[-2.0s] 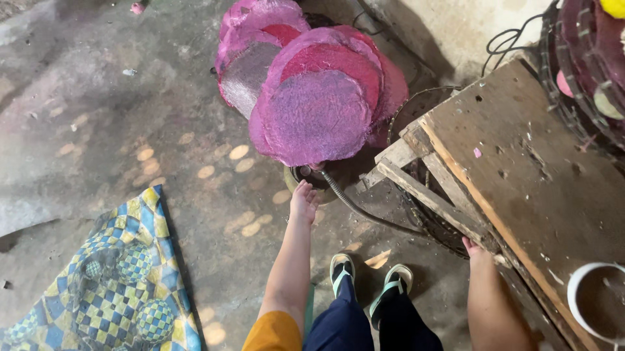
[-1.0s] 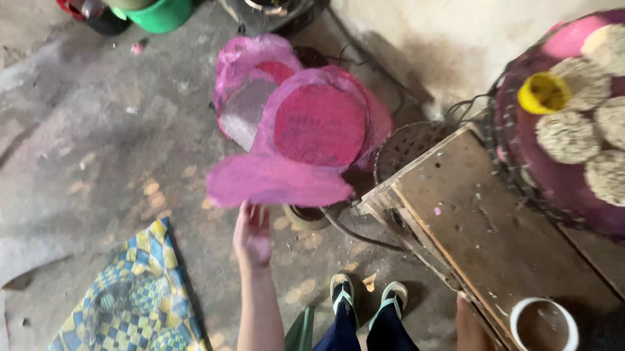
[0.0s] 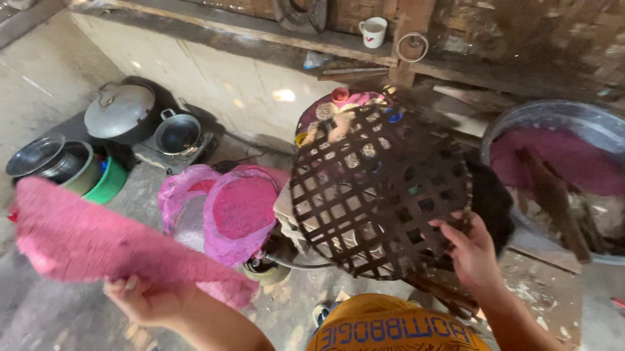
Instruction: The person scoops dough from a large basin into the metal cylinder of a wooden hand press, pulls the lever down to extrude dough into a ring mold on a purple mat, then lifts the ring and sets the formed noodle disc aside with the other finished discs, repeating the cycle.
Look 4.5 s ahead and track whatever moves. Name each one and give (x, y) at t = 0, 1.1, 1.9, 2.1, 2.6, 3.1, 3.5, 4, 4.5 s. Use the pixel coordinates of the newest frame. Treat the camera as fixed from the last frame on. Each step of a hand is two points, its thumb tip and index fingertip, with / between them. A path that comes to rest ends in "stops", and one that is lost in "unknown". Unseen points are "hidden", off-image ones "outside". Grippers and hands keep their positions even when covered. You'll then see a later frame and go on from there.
round purple mesh mat: (127, 246) (439, 200) (454, 197) (451, 203) stops
round woven bamboo tray: (381, 190) (494, 222) hidden hidden hidden hidden hidden hidden hidden
white ring mold: hidden hidden hidden hidden hidden (306, 221) (474, 241) (485, 238) (485, 238)
wooden hand press with metal cylinder: (551, 200) (551, 200) (551, 200) (551, 200) (565, 199) (599, 188) outside (541, 216) (536, 212)
left hand: (131, 280)/(113, 282) (372, 196)/(354, 180) (355, 222)/(328, 200) (363, 224)/(338, 200) (375, 241)/(369, 227) (316, 221)/(313, 221) (451, 265)/(460, 265) (394, 139)/(457, 123) (403, 150)/(440, 138)
right hand: (448, 226)/(453, 215) (507, 236)/(514, 222) (539, 160)/(551, 141) (535, 174)/(545, 154) (559, 214)/(596, 204) (586, 226)/(610, 209) outside/(623, 225) (584, 279)/(526, 276) (575, 237)/(550, 262)

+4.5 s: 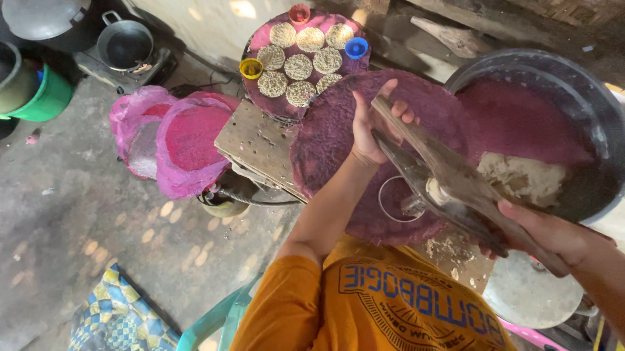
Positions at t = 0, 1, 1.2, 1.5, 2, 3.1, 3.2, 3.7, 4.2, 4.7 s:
white ring mold: (402, 198) (402, 198) (402, 198) (402, 198) (402, 198) (400, 206) (401, 203) (400, 206) (398, 187) (359, 188)
wooden hand press with metal cylinder: (457, 180) (453, 187) (438, 191) (436, 187) (440, 149) (288, 164) (288, 164) (286, 164) (286, 163) (281, 171)
left hand: (352, 92)/(395, 82) (360, 97)/(394, 106) (342, 103)/(379, 113) (342, 98)/(378, 108) (433, 181)/(428, 147) (310, 154)/(313, 146) (309, 154)/(312, 147) (308, 155)/(313, 148) (312, 156)/(316, 150) (302, 155)/(307, 149)
right hand: (502, 205)/(475, 225) (486, 220)/(493, 252) (470, 228)/(477, 259) (465, 225)/(474, 249) (476, 219)/(457, 213) (419, 204)/(430, 210) (421, 204)/(430, 205) (422, 204)/(431, 204) (421, 191)/(428, 191) (378, 180)/(386, 182)

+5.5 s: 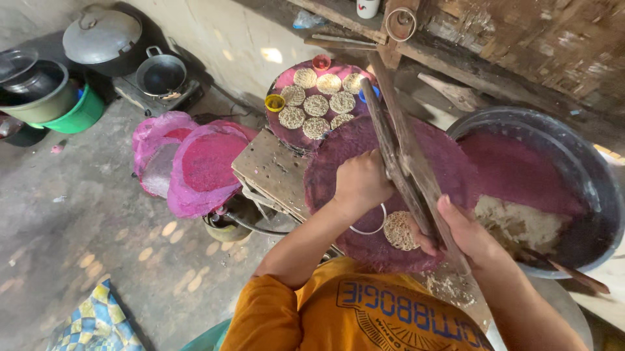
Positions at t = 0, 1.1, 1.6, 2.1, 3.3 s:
wooden hand press with metal cylinder: (410, 171) (402, 135) (412, 143) (388, 131) (422, 145)
left hand: (395, 179)/(378, 163) (396, 156)/(414, 130) (404, 166)/(421, 128) (395, 140)/(420, 129) (438, 161)/(448, 139)
right hand: (447, 193)/(413, 223) (410, 177)/(434, 159) (426, 173)/(442, 160) (570, 195)/(567, 191) (443, 199)/(457, 191)

